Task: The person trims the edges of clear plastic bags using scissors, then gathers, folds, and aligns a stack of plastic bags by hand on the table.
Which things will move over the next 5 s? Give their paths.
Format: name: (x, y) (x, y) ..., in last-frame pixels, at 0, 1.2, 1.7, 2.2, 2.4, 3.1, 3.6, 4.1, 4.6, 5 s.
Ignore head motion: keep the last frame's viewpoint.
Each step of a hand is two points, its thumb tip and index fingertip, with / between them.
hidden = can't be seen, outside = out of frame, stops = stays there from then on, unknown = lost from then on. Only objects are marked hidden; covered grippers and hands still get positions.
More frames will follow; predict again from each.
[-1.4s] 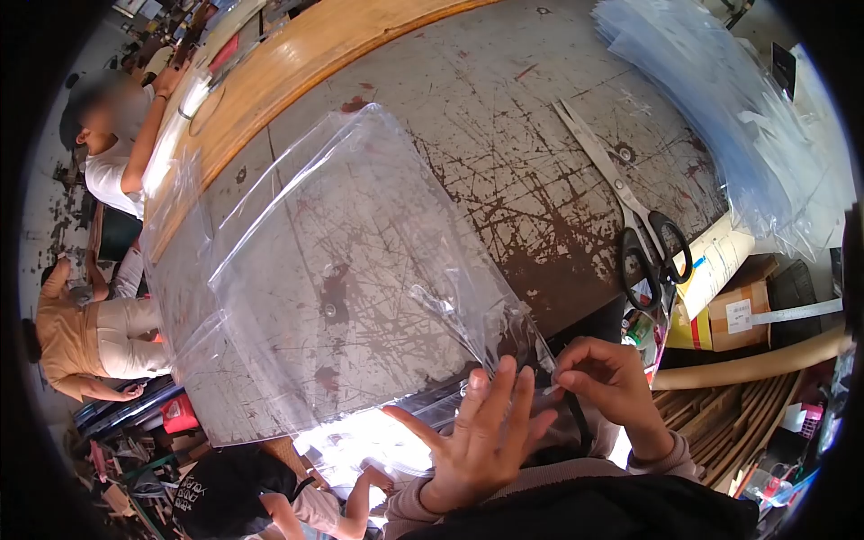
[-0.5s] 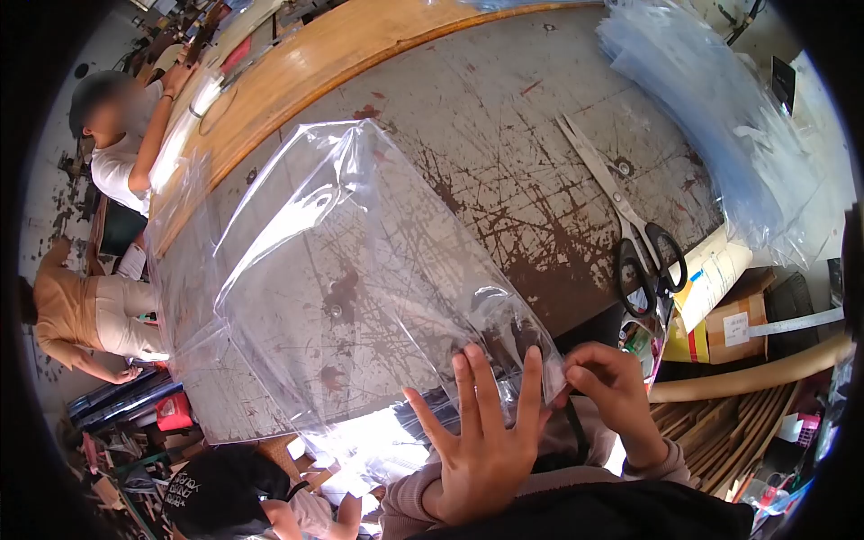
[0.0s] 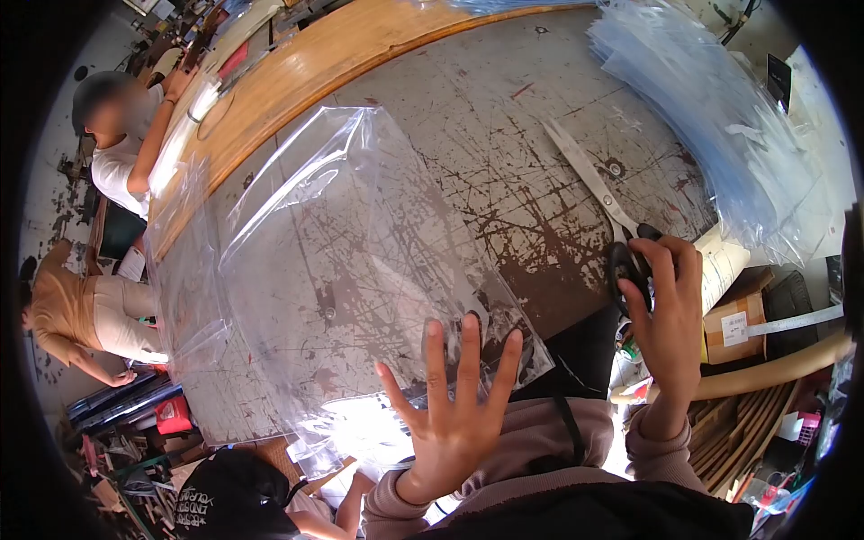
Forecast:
black-handled scissors: (620, 219) (583, 391) (582, 387) (582, 371) stops
clear plastic bag with handles: (365, 277) (372, 267) (370, 262) (370, 248) stops
left hand: (492, 374)/(511, 338) (518, 374)/(544, 354) (514, 370)/(542, 345) (525, 368)/(544, 339) (529, 368)/(546, 339) (530, 369)/(550, 338) (530, 368)/(550, 340) (530, 370)/(548, 345) stops
right hand: (634, 278)/(648, 243) (567, 452)/(578, 399) (566, 451)/(577, 393) (568, 437)/(577, 382) (565, 438)/(575, 381) (573, 435)/(578, 381) (577, 438)/(583, 382) (578, 441)/(580, 387) stops

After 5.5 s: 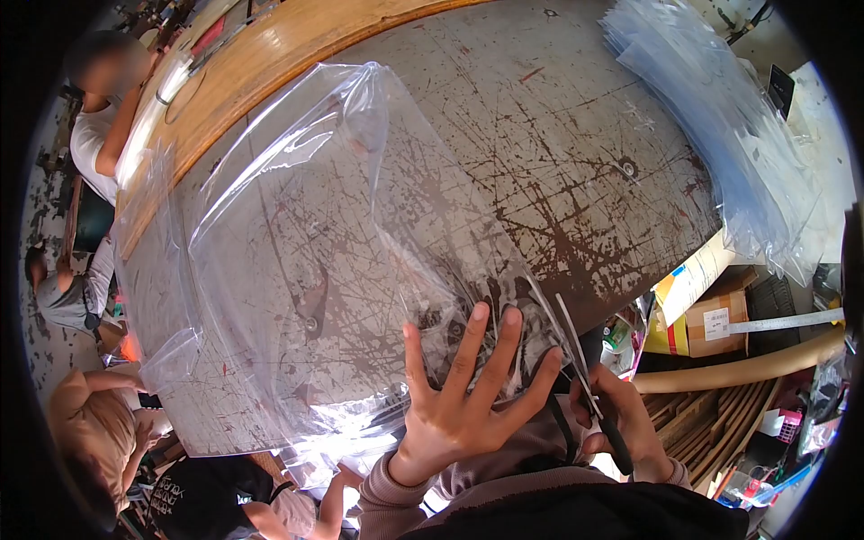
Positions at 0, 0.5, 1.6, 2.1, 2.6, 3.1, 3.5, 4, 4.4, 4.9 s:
black-handled scissors: (585, 381) (586, 379) (582, 376) (585, 379) (587, 378) (588, 378) (588, 379) (592, 383) (601, 373) (621, 207)
clear plastic bag with handles: (356, 248) (357, 249) (363, 252) (366, 259) (374, 265) (377, 267) (379, 271) (383, 276) (370, 281) (338, 286)
left hand: (533, 383)/(553, 358) (532, 381)/(554, 356) (542, 393)/(560, 366) (544, 400)/(563, 375) (557, 421)/(572, 391) (565, 432)/(571, 394) (566, 438)/(571, 401) (564, 440)/(575, 408) (548, 435)/(563, 413) (485, 406)/(491, 369)
right hand: (574, 455)/(574, 396) (575, 454)/(576, 398) (571, 452)/(573, 397) (572, 451)/(574, 394) (575, 448)/(578, 386) (571, 445)/(577, 390) (576, 445)/(582, 388) (585, 445)/(587, 383) (578, 436)/(605, 364) (630, 276)/(658, 220)

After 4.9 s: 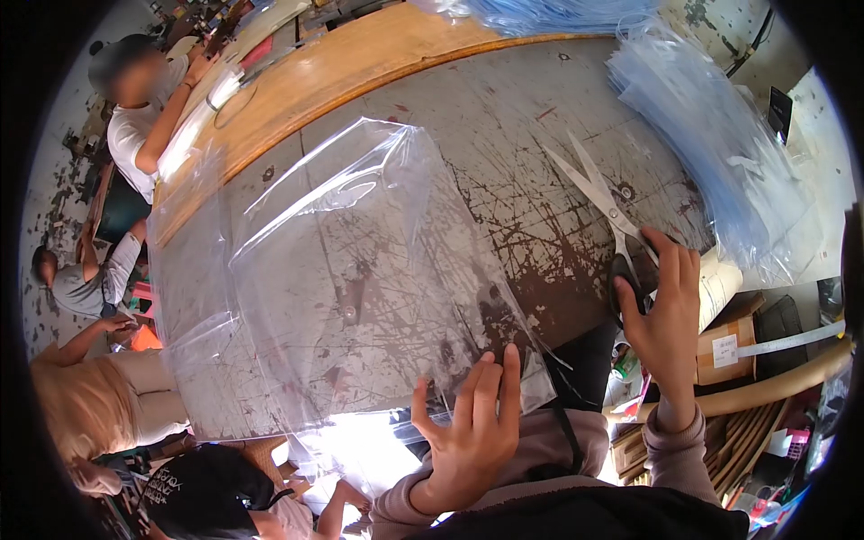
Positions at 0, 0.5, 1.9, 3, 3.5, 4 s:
clear plastic bag with handles: (378, 283) (386, 276) (391, 272) (387, 282) (426, 338) (454, 435)
left hand: (501, 398)/(507, 363) (499, 386)/(509, 357) (506, 415)/(512, 384) (506, 411)/(514, 384) (565, 467)/(585, 433) (498, 441)/(441, 373)
right hand: (628, 282)/(649, 232) (575, 349)/(570, 323) outside (683, 300)/(671, 253) (606, 251)/(600, 230) (529, 384)/(524, 386)

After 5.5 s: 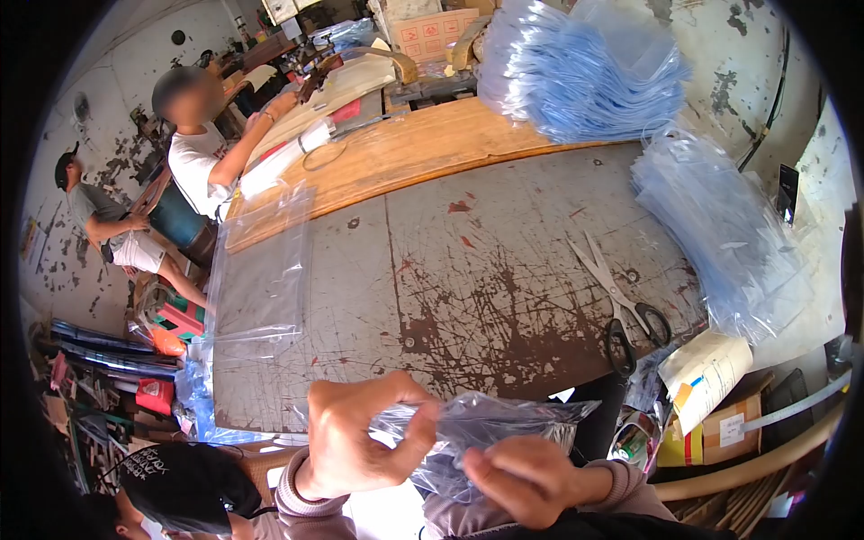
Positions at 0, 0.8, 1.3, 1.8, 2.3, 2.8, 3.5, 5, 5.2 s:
black-handled scissors: (616, 297) (616, 297) (616, 297) (616, 297) (616, 297) (616, 297) (616, 297) (582, 427) (581, 426)
clear plastic bag with handles: (466, 435) (486, 415) (492, 428) (479, 446) (496, 443) (478, 442) (330, 358) (433, 317) (437, 318)
left hand: (425, 411)/(425, 407) (450, 455)/(458, 395) (445, 461)/(458, 435) (439, 465)/(469, 456) (466, 468)/(483, 449) (405, 479)/(409, 473) (338, 497)/(318, 472) (535, 411)/(546, 398) (534, 419)/(545, 405)
right hand: (477, 476)/(468, 466) (455, 436)/(458, 415) (462, 469)/(492, 440) (483, 480)/(493, 449) (487, 460)/(500, 452) (380, 516)/(392, 473) (517, 476)/(514, 458) (567, 478)/(571, 448) (571, 466)/(565, 444)

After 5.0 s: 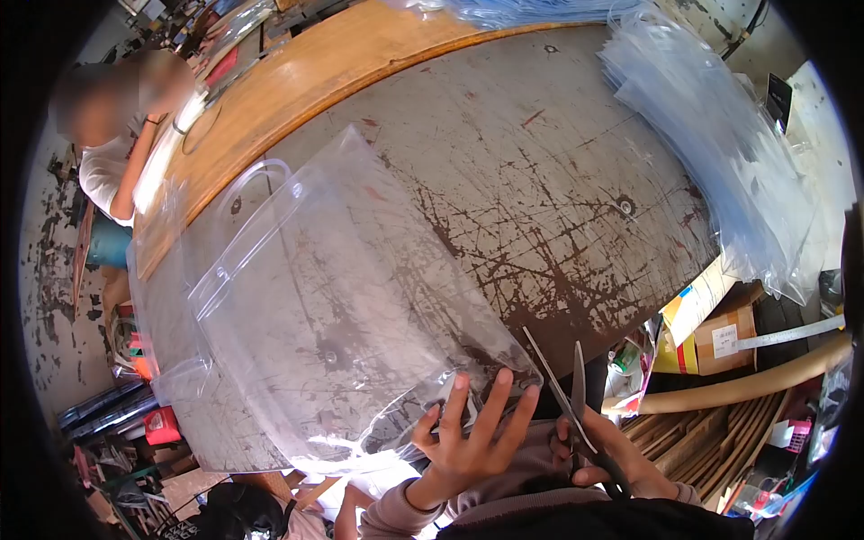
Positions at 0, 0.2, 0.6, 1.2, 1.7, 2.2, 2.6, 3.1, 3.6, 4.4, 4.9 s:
black-handled scissors: (574, 421) (573, 431) (567, 419) (567, 416) (563, 410) (560, 406) (561, 408) (561, 412) (561, 412) (554, 406) (549, 409)
left hand: (512, 407)/(523, 393) (512, 416)/(524, 400) (518, 420)/(527, 405) (521, 421)/(528, 404) (523, 423)/(532, 402) (528, 425)/(536, 404) (530, 435)/(539, 411) (529, 443)/(539, 418) (528, 445)/(542, 419) (538, 454)/(537, 421) (523, 452)/(532, 426)
right hand: (561, 483)/(562, 437) (563, 485)/(555, 441) (557, 485)/(554, 427) (584, 474)/(549, 424) (558, 475)/(554, 417) (553, 475)/(553, 421) (553, 479)/(555, 420) (554, 477)/(552, 416) (552, 480)/(549, 413) (548, 476)/(543, 410) (541, 475)/(539, 410)

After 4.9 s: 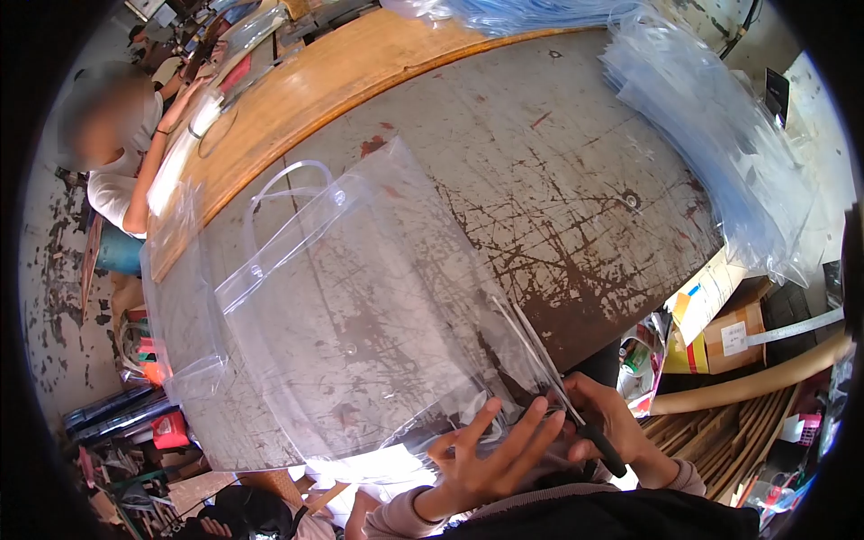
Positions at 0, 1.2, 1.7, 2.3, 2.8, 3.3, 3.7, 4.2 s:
black-handled scissors: (564, 394) (560, 400) (560, 398) (638, 298) (620, 236) (612, 246) stops
clear plastic bag with handles: (382, 313) (382, 313) (360, 328) (360, 321) (349, 327) (367, 325) stops
left hand: (540, 441)/(548, 414) (547, 447)/(545, 423) (549, 460)/(550, 419) (553, 426)/(551, 388) (549, 410)/(528, 365) (526, 441)/(526, 386) stops
right hand: (558, 462)/(554, 400) (555, 461)/(548, 410) (567, 450)/(550, 387) (596, 371)/(651, 295) (628, 304)/(650, 242) (554, 401)/(527, 384) (563, 414)/(540, 399) (556, 378)/(552, 375)

